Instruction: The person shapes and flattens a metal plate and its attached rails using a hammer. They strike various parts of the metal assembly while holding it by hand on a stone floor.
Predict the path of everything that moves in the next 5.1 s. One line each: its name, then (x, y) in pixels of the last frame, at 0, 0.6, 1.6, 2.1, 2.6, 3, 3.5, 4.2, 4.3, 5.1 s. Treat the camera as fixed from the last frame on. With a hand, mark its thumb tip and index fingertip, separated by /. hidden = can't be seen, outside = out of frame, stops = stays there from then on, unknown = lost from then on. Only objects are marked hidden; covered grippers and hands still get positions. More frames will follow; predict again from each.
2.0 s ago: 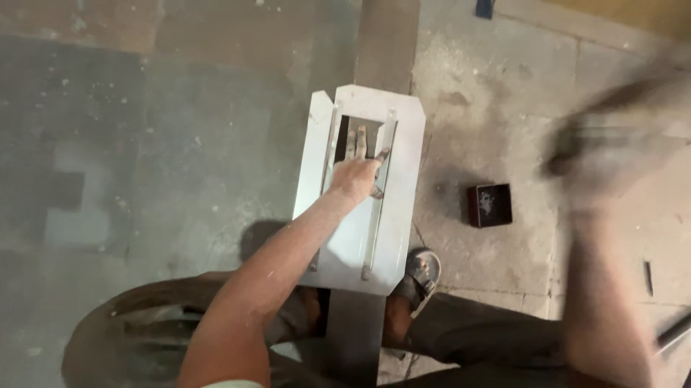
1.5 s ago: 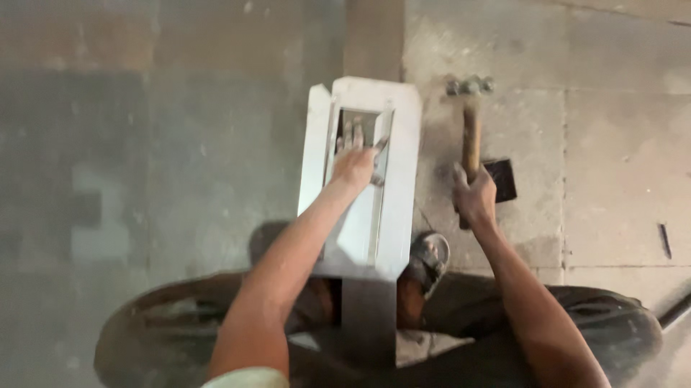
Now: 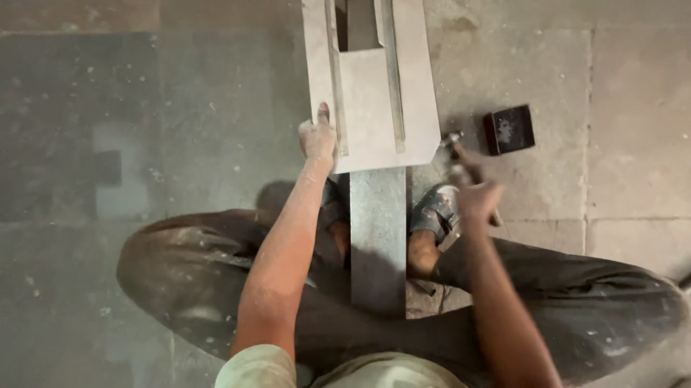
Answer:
metal plate with rails and rectangular cutout: (367, 65) (369, 69) (367, 72) (365, 83) (361, 82) (360, 81) (354, 83) stops
ball-peen hammer with wooden handle: (470, 172) (462, 178) (462, 178) (462, 178) (462, 178) (462, 178) (460, 164) (409, 194) (415, 198) (408, 246)
left hand: (325, 103)/(327, 125) (321, 105)/(326, 126) (318, 100)/(314, 120) (320, 109)/(322, 132) (326, 128)/(321, 127) (380, 150)/(376, 155) (388, 123)/(371, 109) (375, 106)/(366, 107) (378, 108)/(365, 106) (379, 115)/(365, 106)
right hand: (458, 172)/(464, 165) (445, 143)/(457, 125) (437, 133)/(454, 112) (424, 148)/(434, 130) (419, 150)/(429, 137) (419, 154)/(423, 146) (465, 182)/(483, 169) (424, 206)/(435, 196) (429, 213)/(444, 203) (375, 220)/(372, 207)

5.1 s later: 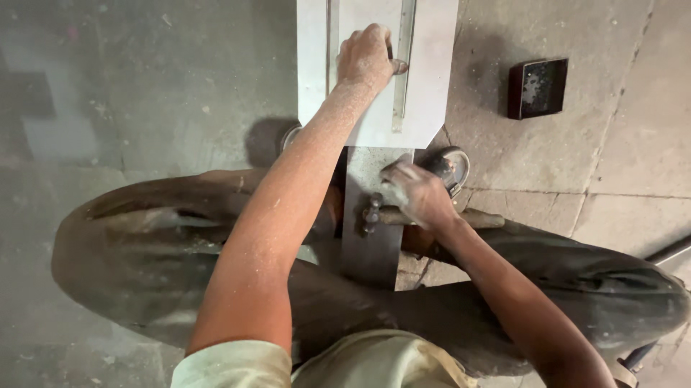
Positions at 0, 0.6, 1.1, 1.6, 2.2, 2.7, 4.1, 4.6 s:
metal plate with rails and rectangular cutout: (377, 22) (378, 27) (380, 9) (372, 5) (379, 0) outside outside outside
ball-peen hammer with wooden handle: (421, 218) (421, 218) (440, 193) (523, 225) (458, 141) (506, 124) outside (501, 138)
left hand: (404, 63)/(388, 49) (405, 63)/(387, 48) (396, 58)/(387, 45) (394, 57)/(381, 38) (404, 57)/(390, 50) (392, 120)/(394, 112) (390, 77)/(367, 56) (396, 71)/(371, 53)
right hand: (387, 187)/(383, 171) (394, 139)/(401, 122) (440, 219)/(454, 207) (453, 184)/(474, 169) (451, 173)/(464, 176) (484, 160)/(492, 166) (542, 171)/(553, 165) (470, 173)/(491, 165)

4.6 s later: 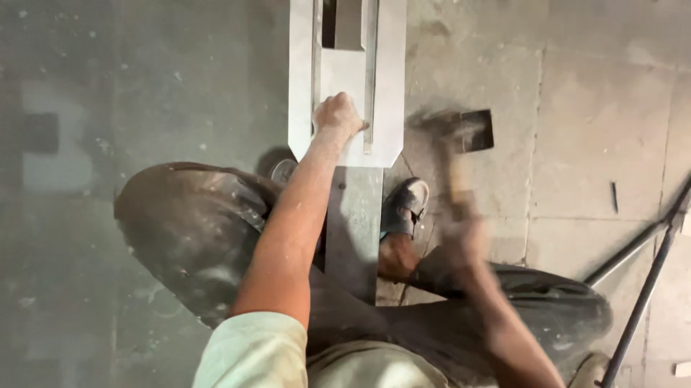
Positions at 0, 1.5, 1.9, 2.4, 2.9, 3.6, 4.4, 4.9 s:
metal plate with rails and rectangular cutout: (347, 65) (416, 56) (414, 109) (378, 91) (367, 90) (370, 98) (378, 96) (377, 93)
ball-peen hammer with wooden handle: (456, 172) (596, 70) (445, 123) (436, 101) (448, 122) (440, 108) (403, 85) (397, 109)
left hand: (369, 125)/(348, 112) (474, 105)/(467, 83) (406, 22)/outside (375, 42)/(346, 14) (366, 41)/(344, 23) (367, 47)/(342, 35) (371, 43)/(353, 31) (373, 41)/(354, 30)
right hand: (435, 202)/(451, 196) (562, 100)/(555, 75) (425, 143)/(433, 138) (425, 114)/(421, 120) (422, 133)/(413, 140) (430, 109)/(417, 118) (409, 88)/(398, 98) (404, 115)/(394, 124)

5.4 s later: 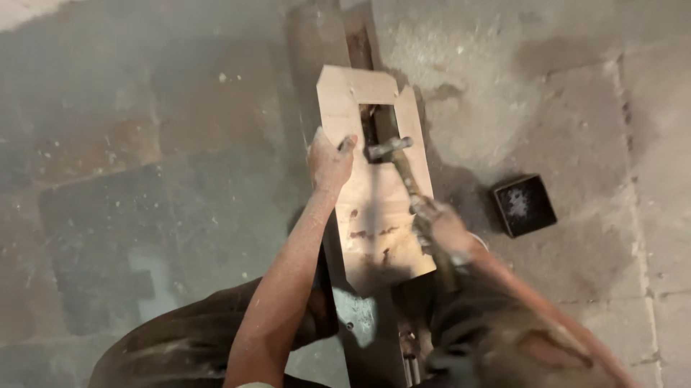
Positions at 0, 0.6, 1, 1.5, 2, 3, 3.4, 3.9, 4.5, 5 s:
metal plate with rails and rectangular cutout: (375, 177) (382, 112) (367, 134) (370, 127) (375, 128) (362, 127) (369, 127) (370, 125) (375, 125) (377, 125)
ball-peen hammer with wooden handle: (416, 196) outside (436, 243) (417, 215) (409, 197) (426, 217) (446, 206) (398, 232) (420, 187) (396, 179)
left hand: (354, 135)/(324, 127) (322, 162)/(336, 135) (329, 161)/(317, 147) (346, 151)/(338, 156) (349, 154)/(342, 157) (337, 152)/(331, 157) (346, 153)/(332, 159) (346, 151)/(335, 157) stops
right hand: (415, 202)/(411, 210) (598, 211)/(613, 196) (431, 255)/(448, 211) (410, 228)/(420, 188) (401, 197)/(427, 167) (422, 229)/(431, 202) (429, 237)/(449, 201) (400, 239)/(419, 206) (396, 212)/(426, 180) (392, 213)/(408, 189)

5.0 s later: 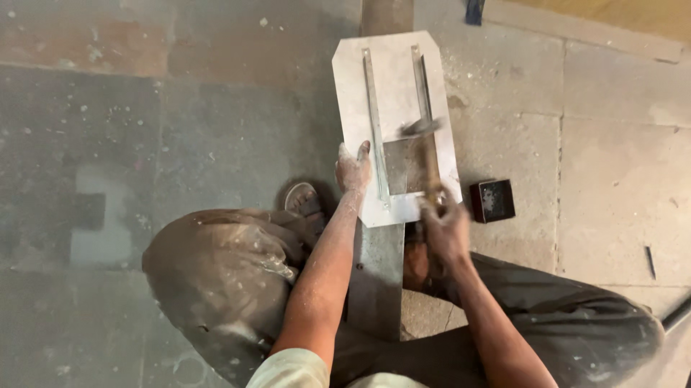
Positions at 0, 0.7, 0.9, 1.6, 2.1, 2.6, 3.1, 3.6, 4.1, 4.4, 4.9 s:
metal plate with rails and rectangular cutout: (396, 128) (395, 120) (393, 120) (396, 122) (399, 123) (398, 123) (397, 111) (397, 114) stops
ball-peen hammer with wooden handle: (432, 175) (420, 235) (475, 210) (404, 189) (422, 163) (407, 206) (419, 186) (437, 209) (404, 193) (406, 174) (406, 172)
left hand: (367, 143)/(343, 144) (368, 135)/(343, 138) (366, 136)/(345, 138) (368, 138)/(345, 139) (370, 137)/(344, 139) (370, 138)/(347, 140) (368, 127)/(346, 128) stops
right hand: (425, 202)/(434, 186) (408, 240)/(421, 237) (449, 231)/(451, 242) (388, 212)/(403, 211) (411, 196)/(423, 198) (401, 220)/(415, 216) (413, 218)/(421, 223) (423, 237)/(434, 232) (401, 209)/(415, 211) (402, 190)/(411, 200) (400, 189)/(409, 194)

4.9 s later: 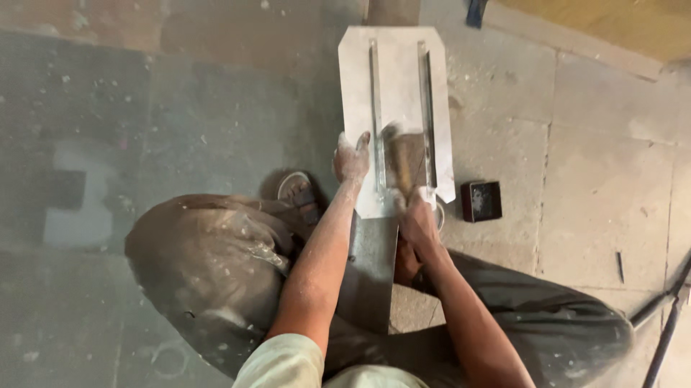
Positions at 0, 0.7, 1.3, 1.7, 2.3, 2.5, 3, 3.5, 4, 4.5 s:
metal plate with rails and rectangular cutout: (396, 122) (391, 123) (392, 119) (416, 75) (378, 147) (376, 148) (371, 153) (367, 157) (368, 150) (365, 146)
ball-peen hammer with wooden handle: (404, 176) (400, 195) (403, 215) (512, 186) (448, 190) (463, 167) (409, 106) (397, 110) (389, 161) (422, 166)
left hand: (367, 134)/(343, 134) (363, 134)/(340, 134) (362, 131)/(340, 131) (366, 94)/(353, 95) (309, 96)/(298, 91) (353, 115)/(338, 112) (343, 124)/(332, 126) (339, 127)/(327, 130) (341, 122)/(325, 122) (338, 121)/(322, 120)
right hand: (398, 192)/(406, 197) (401, 212)/(407, 222) (400, 238)/(410, 225) (478, 200)/(473, 192) (428, 208)/(439, 200) (440, 191)/(448, 187) (412, 134)/(408, 104) (395, 130)/(395, 101) (399, 186)/(391, 149) (420, 190)/(425, 155)

